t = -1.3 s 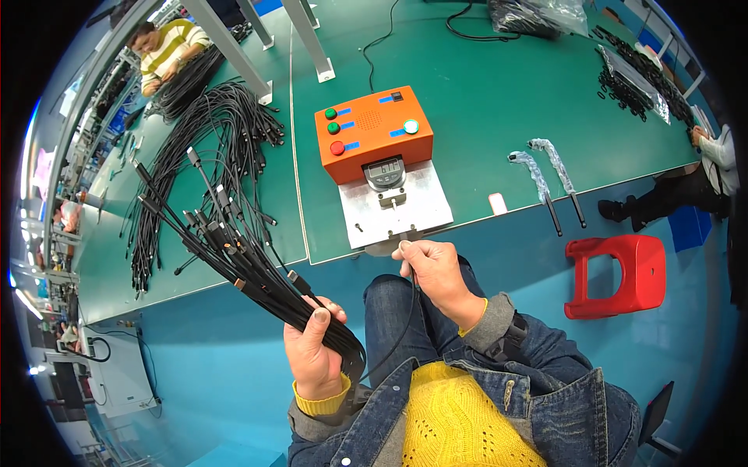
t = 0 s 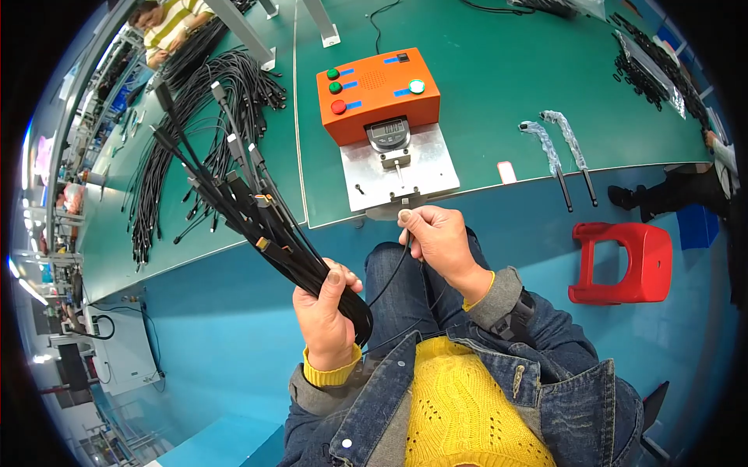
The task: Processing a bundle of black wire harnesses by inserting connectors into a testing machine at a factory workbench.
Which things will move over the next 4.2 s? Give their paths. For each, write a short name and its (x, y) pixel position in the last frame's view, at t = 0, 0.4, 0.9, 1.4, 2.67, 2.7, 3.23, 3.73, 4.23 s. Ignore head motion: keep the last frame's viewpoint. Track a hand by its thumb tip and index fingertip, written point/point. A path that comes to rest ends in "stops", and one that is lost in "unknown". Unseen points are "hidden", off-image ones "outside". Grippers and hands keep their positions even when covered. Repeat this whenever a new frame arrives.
bundle of black cables: (284, 251) (263, 234) (241, 252) (200, 257) (242, 271) (242, 270) (247, 253) stops
left hand: (336, 271)/(333, 269) (316, 255)/(316, 249) (296, 282)/(296, 260) (238, 282)/(239, 255) (291, 297)/(285, 275) (291, 295)/(286, 274) (299, 282)/(292, 262) (300, 279)/(291, 260) (297, 275)/(290, 261)

